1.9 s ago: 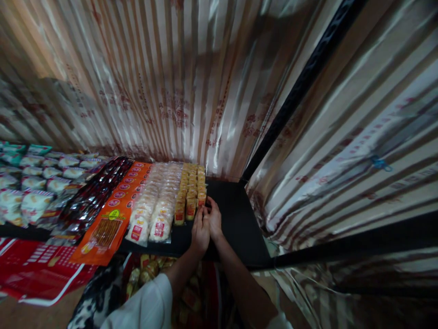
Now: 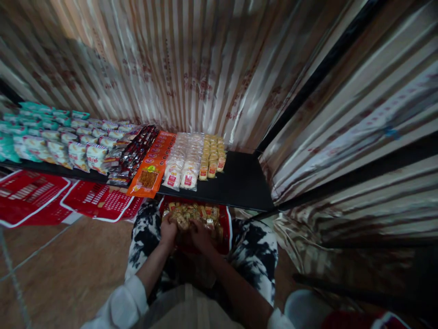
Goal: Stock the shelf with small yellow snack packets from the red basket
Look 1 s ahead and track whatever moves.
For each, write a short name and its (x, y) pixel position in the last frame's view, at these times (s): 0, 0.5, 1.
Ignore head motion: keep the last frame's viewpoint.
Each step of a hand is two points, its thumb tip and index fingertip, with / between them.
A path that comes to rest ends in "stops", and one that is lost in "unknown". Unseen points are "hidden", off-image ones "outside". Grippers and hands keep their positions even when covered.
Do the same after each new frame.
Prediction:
small yellow snack packet: (182, 221) (194, 217) (211, 218)
left hand: (176, 218)/(174, 212) (188, 217)/(185, 206) (206, 218)/(206, 210)
right hand: (192, 228)/(187, 221) (203, 224)/(202, 219) unknown

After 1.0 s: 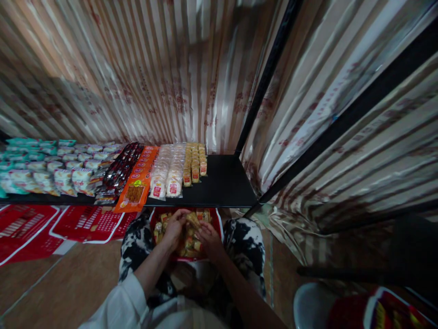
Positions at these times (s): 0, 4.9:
small yellow snack packet: (194, 221) (204, 173)

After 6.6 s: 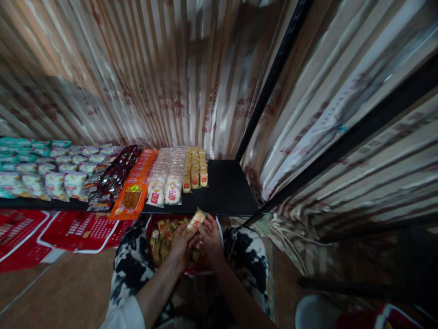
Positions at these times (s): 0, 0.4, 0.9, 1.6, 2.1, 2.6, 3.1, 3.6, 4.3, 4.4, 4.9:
small yellow snack packet: (196, 221) (208, 207) (208, 186) (197, 187) stops
small yellow snack packet: hidden hidden hidden hidden hidden hidden hidden hidden (187, 219) (193, 213) (210, 186)
left hand: (196, 230)/(190, 225) (207, 217)/(201, 213) (206, 202)/(205, 196) (198, 199)/(198, 192) (199, 201)/(199, 194) unknown
right hand: (199, 224)/(204, 215) (209, 210)/(212, 202) (210, 189)/(211, 182) (200, 189)/(200, 183) (200, 188)/(201, 183) (194, 220)/(190, 217) (176, 237)/(172, 230) (175, 233)/(171, 224) (189, 226)/(190, 216) (195, 220)/(196, 210) (212, 190)/(214, 183)

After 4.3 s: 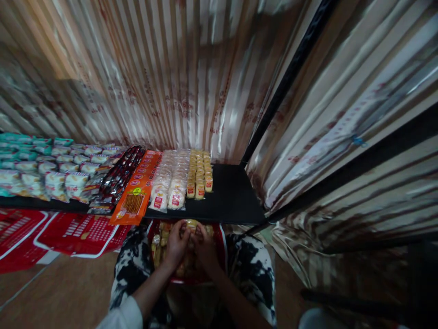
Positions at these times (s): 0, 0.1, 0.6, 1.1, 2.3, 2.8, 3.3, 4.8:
small yellow snack packet: (191, 226) (197, 220) (215, 192) (211, 189) stops
left hand: (188, 228)/(187, 221) (196, 225)/(194, 216) (214, 209)/(213, 198) (212, 202)/(212, 194) (203, 206)/(203, 195) (204, 207)/(206, 197) (186, 231)/(191, 226) (167, 241)/(168, 239)
right hand: (193, 234)/(193, 222) (200, 228)/(200, 216) (217, 196)/(219, 188) (212, 191)/(213, 183) (211, 191)/(212, 185) (210, 191)/(214, 183) (210, 198)/(209, 191) (185, 237)/(182, 228)

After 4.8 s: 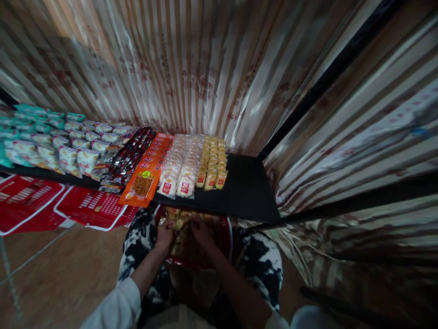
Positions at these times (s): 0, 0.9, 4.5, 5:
small yellow snack packet: hidden (217, 215) (228, 148) (228, 148)
left hand: (174, 226)/(176, 224) (218, 207)/(212, 206) unknown
right hand: (192, 225)/(190, 215) (222, 221)/(220, 214) (186, 222)/(180, 215) unknown

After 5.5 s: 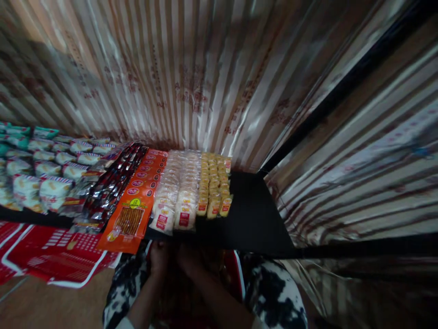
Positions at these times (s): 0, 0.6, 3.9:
right hand: (178, 248)/(175, 244) (195, 282)/(192, 274) (248, 209)/(245, 201)

